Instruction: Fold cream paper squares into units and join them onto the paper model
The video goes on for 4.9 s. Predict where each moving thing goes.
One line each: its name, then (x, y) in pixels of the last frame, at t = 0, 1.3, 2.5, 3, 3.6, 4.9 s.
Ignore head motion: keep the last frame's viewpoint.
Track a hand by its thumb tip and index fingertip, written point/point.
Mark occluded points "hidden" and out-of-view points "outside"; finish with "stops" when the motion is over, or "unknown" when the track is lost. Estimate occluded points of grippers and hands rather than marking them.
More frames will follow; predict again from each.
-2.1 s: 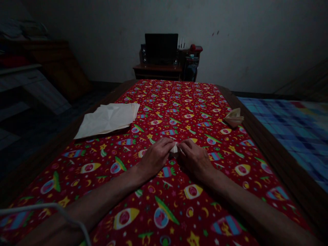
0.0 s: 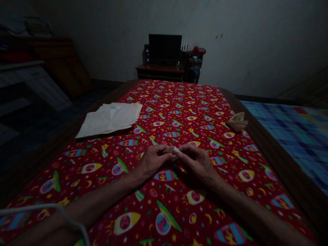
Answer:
small folded cream paper unit: (175, 150) (174, 166) (176, 158) (178, 157) (178, 160) (179, 173)
left hand: (176, 155)/(174, 155) (175, 155)/(170, 166) (176, 155)/(175, 160) (176, 159)/(175, 161) (175, 158)/(178, 157) (175, 165)/(177, 164)
right hand: (179, 153)/(177, 153) (182, 161)/(179, 160) (180, 158)/(177, 159) (180, 158)/(179, 160) (182, 160)/(178, 161) (179, 160)/(183, 169)

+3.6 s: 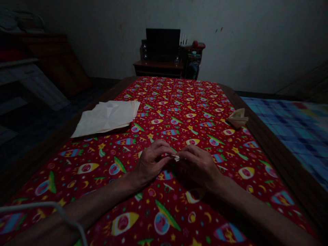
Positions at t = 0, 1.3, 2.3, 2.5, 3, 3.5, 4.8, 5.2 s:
small folded cream paper unit: (176, 159) (178, 172) (178, 175) (177, 172) (177, 166) (172, 168) (176, 165) (175, 162)
left hand: (173, 156)/(176, 155) (173, 164)/(176, 162) (174, 165)/(171, 165) (174, 163)/(172, 163) (174, 156)/(173, 149) (172, 157)/(170, 163) (180, 175)/(178, 176) (179, 173)/(173, 180)
right hand: (180, 158)/(177, 159) (178, 159)/(182, 167) (177, 159)/(183, 169) (178, 158)/(183, 168) (180, 156)/(181, 164) (176, 161)/(175, 163) (179, 153)/(182, 162) (177, 152)/(179, 159)

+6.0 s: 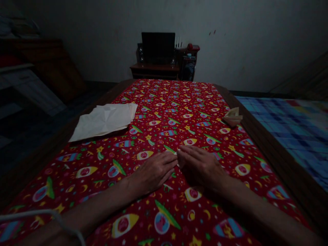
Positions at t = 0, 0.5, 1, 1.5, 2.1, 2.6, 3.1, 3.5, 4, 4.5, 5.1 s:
small folded cream paper unit: (177, 157) (180, 157) (180, 159) (181, 163) (182, 162) (182, 163) (182, 162) (182, 161) (182, 159) stops
left hand: (173, 170)/(181, 164) (173, 174)/(182, 165) (177, 154)/(177, 149) (183, 153)/(182, 152) (181, 152)/(181, 154) (181, 153)/(180, 155) (180, 154)/(180, 156) (177, 150)/(178, 151) (175, 149)/(177, 150) (177, 151)/(178, 153) (174, 147)/(175, 148)
right hand: (186, 165)/(178, 156) (188, 180)/(180, 163) (185, 158)/(184, 152) (184, 153)/(183, 157) (185, 155)/(184, 156) (187, 157)/(186, 159) (188, 157)/(188, 162) (190, 155)/(190, 157) (191, 155)/(187, 154) (189, 155)/(187, 156) (193, 154)/(189, 153)

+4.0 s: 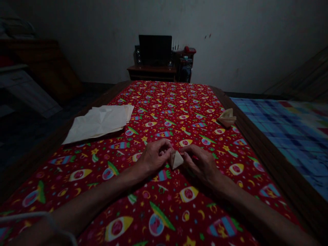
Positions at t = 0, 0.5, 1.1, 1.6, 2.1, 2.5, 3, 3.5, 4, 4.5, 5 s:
left hand: (170, 150)/(172, 151) (172, 152)/(173, 154) (169, 148)/(170, 150) (169, 149)/(169, 150) (171, 155)/(173, 155) (171, 154)/(172, 155) (172, 153)/(173, 153) (174, 156)/(174, 159) (172, 156)/(171, 160) (169, 157)/(169, 159) (168, 158)/(169, 160)
right hand: (185, 155)/(182, 154) (184, 156)/(182, 157) (187, 155)/(183, 154) (188, 155)/(184, 152) (188, 158)/(183, 157) (182, 159)/(181, 157) (181, 157)/(181, 161) (182, 158)/(181, 162) (184, 155)/(182, 157) (188, 153)/(185, 154) (182, 162)/(179, 150)

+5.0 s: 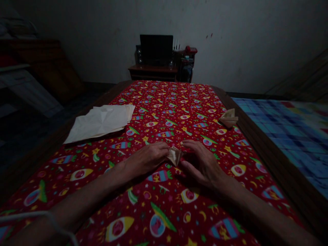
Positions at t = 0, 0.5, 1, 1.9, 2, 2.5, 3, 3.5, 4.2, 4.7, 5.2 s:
left hand: (169, 158)/(170, 161) (172, 159)/(169, 160) (172, 156)/(170, 158) (172, 156)/(176, 152) (172, 156)/(176, 152) (172, 154)/(172, 152) (170, 157)/(168, 157) (171, 155)/(166, 159) (170, 159)/(171, 160) (172, 154)/(167, 157) (167, 157)/(167, 158)
right hand: (183, 162)/(180, 150) (182, 159)/(182, 160) (181, 157)/(179, 155) (177, 161)/(181, 158) (177, 161)/(180, 159) (179, 159)/(181, 160) (177, 159)/(182, 162) (181, 161)/(180, 163) (180, 159)/(181, 163) (182, 159)/(182, 163) (188, 165)/(179, 157)

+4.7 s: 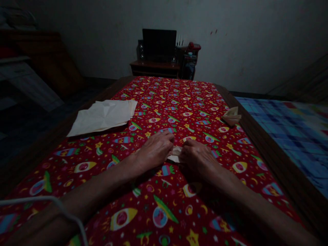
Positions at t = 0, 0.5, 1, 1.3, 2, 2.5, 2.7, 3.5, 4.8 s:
small folded cream paper unit: (175, 154) (176, 155) (176, 154) (173, 152) (176, 154) (184, 140) (185, 139) (184, 140) (188, 140)
left hand: (175, 150)/(169, 153) (170, 153)/(170, 154) (171, 149)/(171, 154) (172, 152)/(171, 154) (176, 144)/(177, 144) (183, 141)/(182, 140) (181, 139)/(178, 138) (182, 141)/(181, 139) (181, 141)/(186, 143)
right hand: (185, 156)/(185, 159) (191, 161)/(182, 153) (186, 157)/(185, 159) (183, 159)/(176, 151) (183, 155)/(180, 154) (186, 140)/(185, 143) (188, 140)/(185, 142) (188, 142)/(183, 145) (188, 145)/(182, 150)

